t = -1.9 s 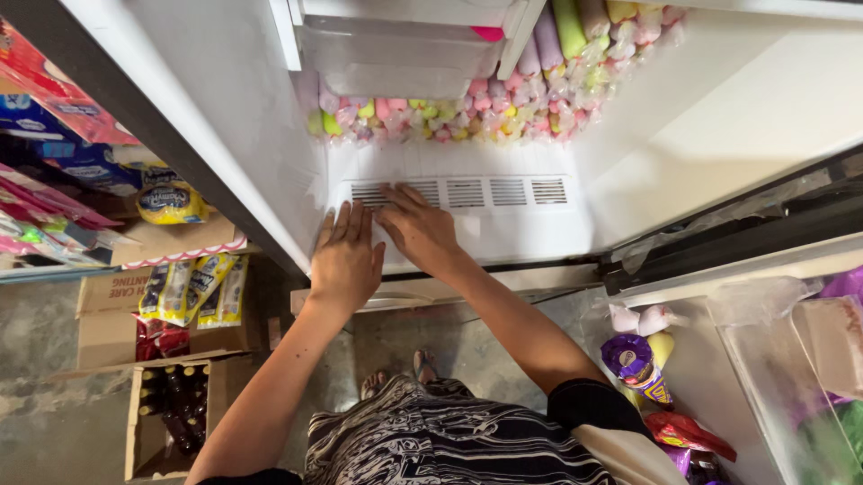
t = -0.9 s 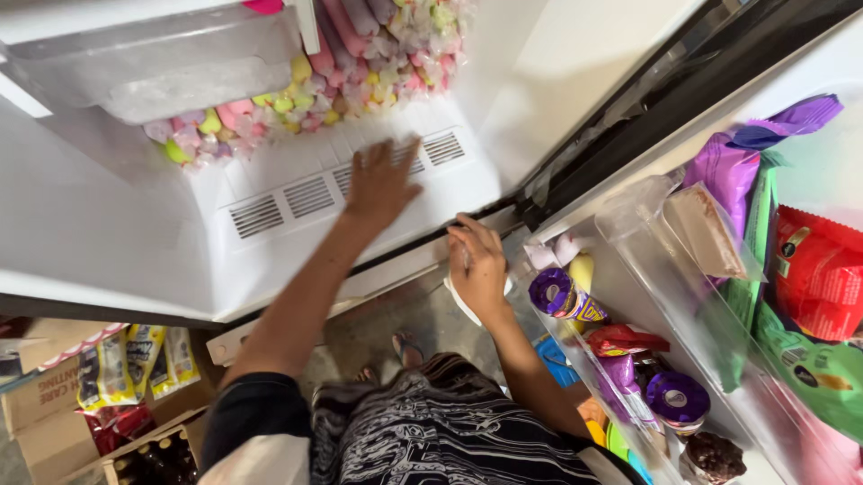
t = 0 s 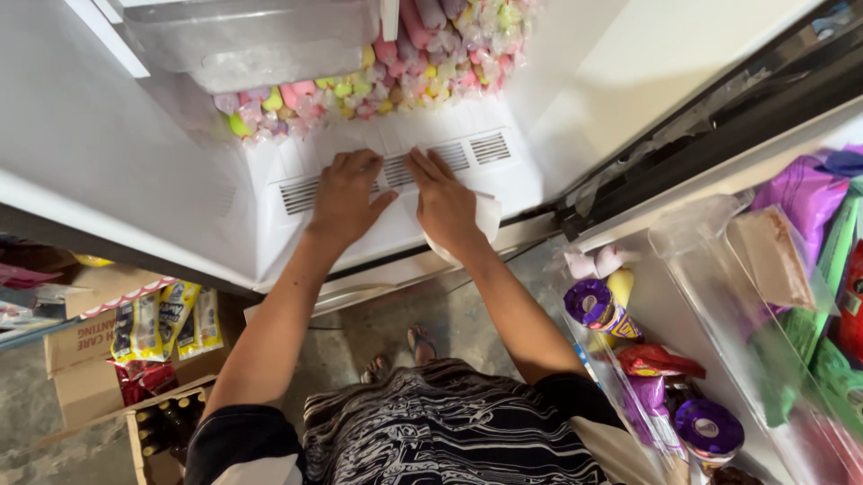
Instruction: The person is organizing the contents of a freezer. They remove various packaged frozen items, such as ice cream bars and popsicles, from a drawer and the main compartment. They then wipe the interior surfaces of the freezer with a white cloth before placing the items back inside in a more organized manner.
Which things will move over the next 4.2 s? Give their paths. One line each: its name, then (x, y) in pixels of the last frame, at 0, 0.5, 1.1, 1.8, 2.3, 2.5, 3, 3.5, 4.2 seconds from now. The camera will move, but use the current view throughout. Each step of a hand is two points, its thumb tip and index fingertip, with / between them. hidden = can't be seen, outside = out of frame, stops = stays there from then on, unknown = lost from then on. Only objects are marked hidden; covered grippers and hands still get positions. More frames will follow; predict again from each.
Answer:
white tissue: (479, 220) (481, 212) (451, 212) (496, 116) (424, 149) (340, 151) (302, 308) (379, 178) (544, 98)
left hand: (393, 197)/(380, 163) (400, 196)/(387, 162) (416, 213)/(410, 177) (385, 221)/(375, 182) (370, 229)/(369, 197) (351, 288)/(350, 257) (236, 327)/(232, 303) (256, 327)/(256, 302) (262, 283)/(270, 260)
right hand: (428, 189)/(407, 158) (422, 190)/(413, 155) (469, 210)/(474, 182) (497, 137)/(500, 117) (436, 159)/(430, 152) (357, 152)/(361, 145) (306, 322)/(305, 314) (435, 139)/(431, 122) (533, 116)/(530, 99)

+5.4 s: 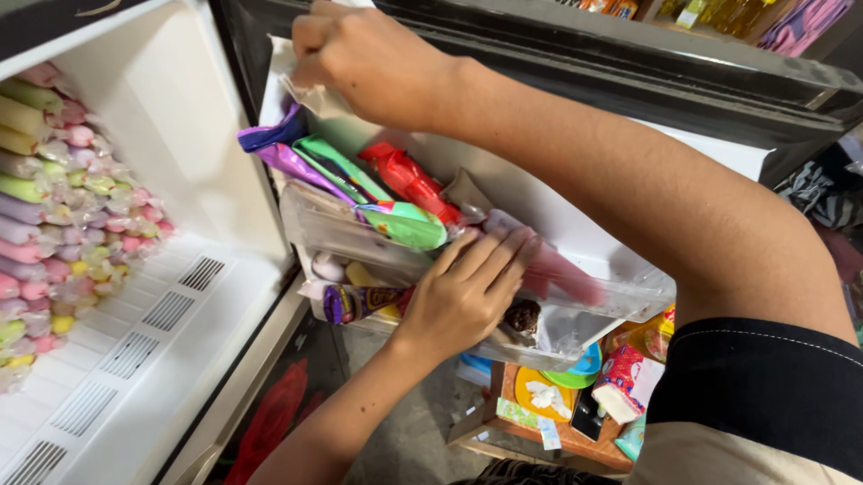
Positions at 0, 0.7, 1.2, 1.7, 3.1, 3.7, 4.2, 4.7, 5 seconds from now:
white tissue: (309, 86) (600, 127) (714, 166) (746, 202) (688, 126) hidden hidden (595, 281) (509, 349)
pink ice pop: (550, 261) (550, 261) (550, 261) (550, 261) (550, 261) (558, 231) (564, 176) (488, 262) (426, 312)
left hand: (511, 284)/(526, 241) (508, 264)/(531, 230) (497, 252)/(518, 227) (497, 246)/(519, 220) (498, 248)/(517, 221) (513, 265)/(532, 228) (519, 269)/(531, 226) (522, 293)/(493, 251) (461, 329)/(414, 288)
right hand: (332, 86)/(307, 89) (609, 131)/(580, 131) (744, 152)/(710, 147) (770, 191)/(753, 183) (688, 186)/(676, 177) (567, 229)/(548, 204) (573, 184)/(560, 169) (577, 282)/(583, 242) (500, 357)/(509, 343)

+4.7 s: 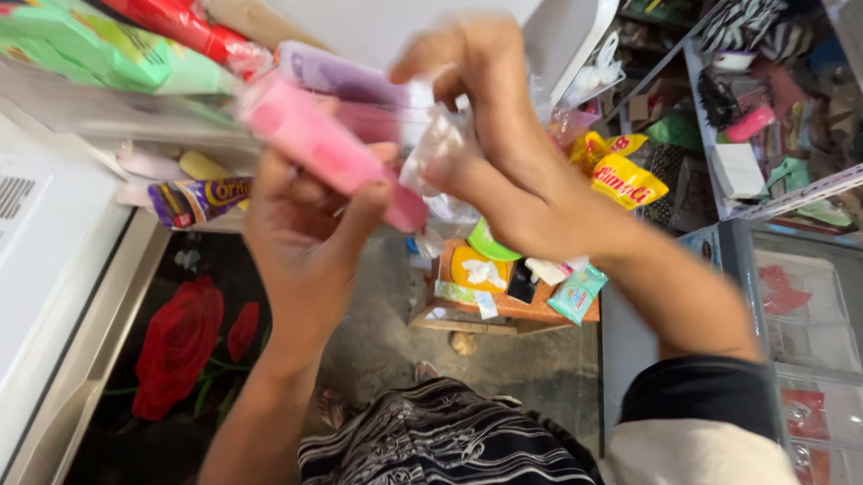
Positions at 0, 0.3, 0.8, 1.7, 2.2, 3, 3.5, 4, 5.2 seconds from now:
white tissue: (438, 148) (385, 253) (246, 332) (295, 304) outside outside outside (500, 226) outside
pink ice pop: (334, 151) (283, 227) (138, 332) hidden hidden hidden hidden hidden hidden
purple ice pop: (344, 75) (344, 75) (344, 75) (344, 75) (344, 75) (344, 75) (344, 75) (344, 75) (343, 33)
left hand: (379, 183)/(336, 135) (326, 239)/(262, 199) (151, 333)/(111, 316) outside outside outside outside (80, 310)/(110, 265) (313, 57)/outside
right hand: (415, 152)/(416, 95) (378, 264)/(381, 246) (228, 343)/(223, 335) (298, 313)/(288, 296) outside outside outside (481, 246)/(471, 212) outside

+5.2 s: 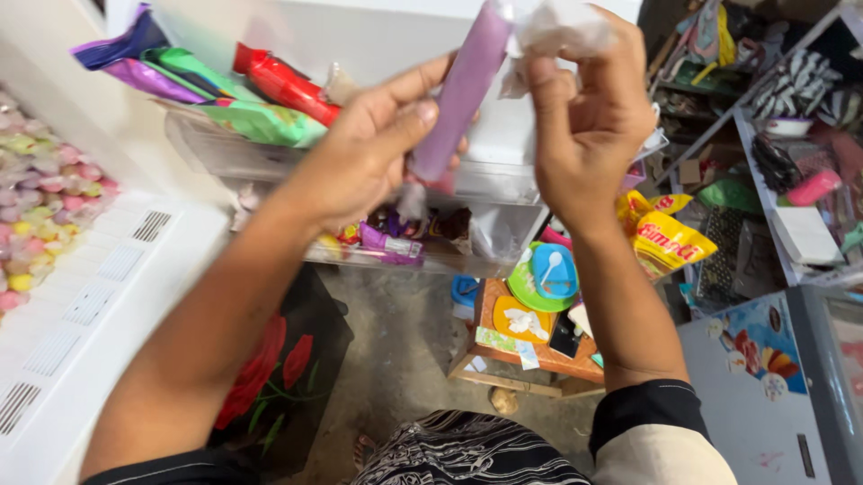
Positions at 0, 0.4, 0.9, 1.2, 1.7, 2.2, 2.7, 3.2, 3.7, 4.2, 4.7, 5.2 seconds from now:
white tissue: (557, 36) (361, 207) (324, 318) (353, 309) (422, 274) (532, 255) (577, 256) (574, 253) (492, 214) (308, 310) (297, 317) (315, 311)
purple ice pop: (462, 92) (319, 147) (15, 251) hidden hidden hidden hidden hidden hidden hidden hidden hidden
brown ice pop: (343, 86) (343, 86) (343, 86) (343, 86) (343, 86) (343, 86) (380, 73) (351, 67) (389, 97) (234, 277) (225, 305) (226, 297)
left hand: (437, 108)/(464, 58) (309, 192)/(313, 117) (1, 253)/outside outside (95, 233)/(70, 212) (440, 132)/(431, 109) (431, 134)/(449, 132) (426, 128)/(442, 119) (408, 74)/(383, 13) (221, 260)/(213, 241) (182, 293)/(186, 283) (183, 300)/(185, 292)
right hand: (536, 60)/(548, 29) (382, 230)/(351, 221) (347, 328)/(308, 323) (371, 324)/(338, 311) (434, 287)/(412, 274) (531, 269)/(528, 254) (580, 266)/(576, 253) (577, 267)/(575, 253) (500, 227)/(500, 213) (315, 324)/(307, 317) (295, 322)/(292, 299) (310, 312)/(306, 300)

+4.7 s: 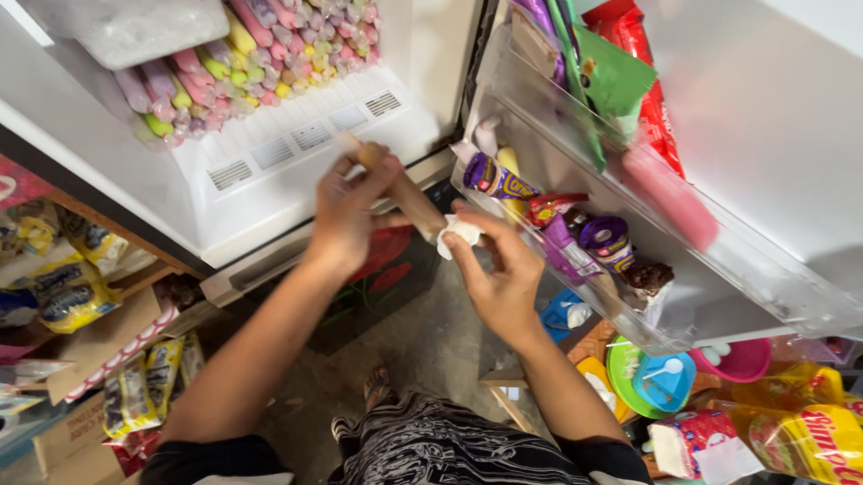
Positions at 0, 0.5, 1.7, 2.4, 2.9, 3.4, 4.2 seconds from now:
white tissue: (458, 234) (448, 242) (560, 311) hidden hidden hidden hidden
pink ice pop: (670, 197) (670, 197) (670, 197) (670, 197) (670, 197) (750, 129) (474, 269)
white tissue: (728, 461) (728, 461) (728, 461) (728, 461) (733, 424) outside (483, 267)
left hand: (388, 159)/(387, 154) (370, 166)/(369, 162) (431, 190)/(438, 192) (759, 317)/(780, 304) (611, 130)/(592, 121) (710, 52)/(691, 67) (468, 303)/(453, 263)
right hand: (453, 238)/(466, 218) (444, 240)/(447, 229) (563, 321)/(561, 304) (613, 381)/(609, 375) (717, 418)/(719, 428) outside (504, 205)/(501, 201)

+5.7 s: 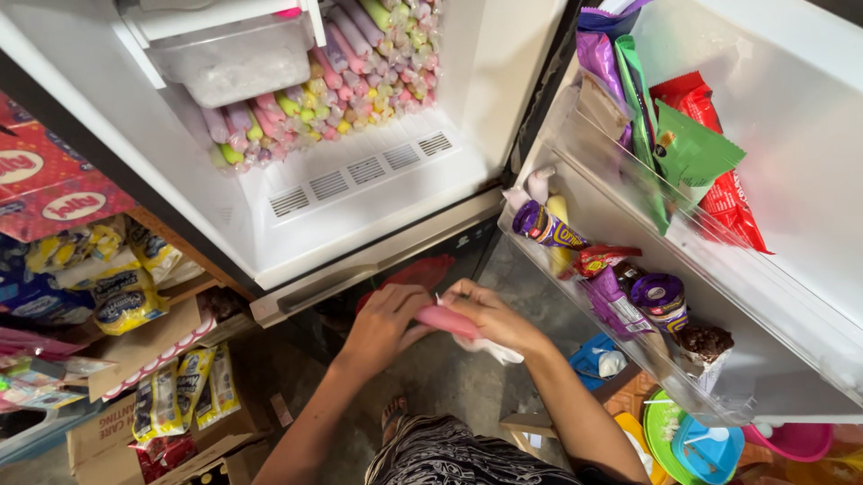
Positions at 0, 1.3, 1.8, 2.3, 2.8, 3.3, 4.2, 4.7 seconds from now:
white tissue: (491, 349) (646, 313) (722, 333) outside outside (727, 129) outside (826, 161)
red ice cream packet: (709, 155) (709, 155) (709, 155) (709, 155) (709, 155) (709, 155) (765, 145) (811, 136)
left hand: (427, 327)/(425, 301) (370, 152)/(353, 137) (370, 193)/(363, 161) (548, 299)/(582, 266) (617, 117)/(626, 102) (648, 71)/(632, 66) unknown
right hand: (450, 297)/(445, 302) (536, 331)/(532, 336) (578, 355)/(571, 350) (698, 376)/(679, 373) outside (705, 135)/(717, 62) (816, 220)/(795, 183) (763, 154)/(797, 124)

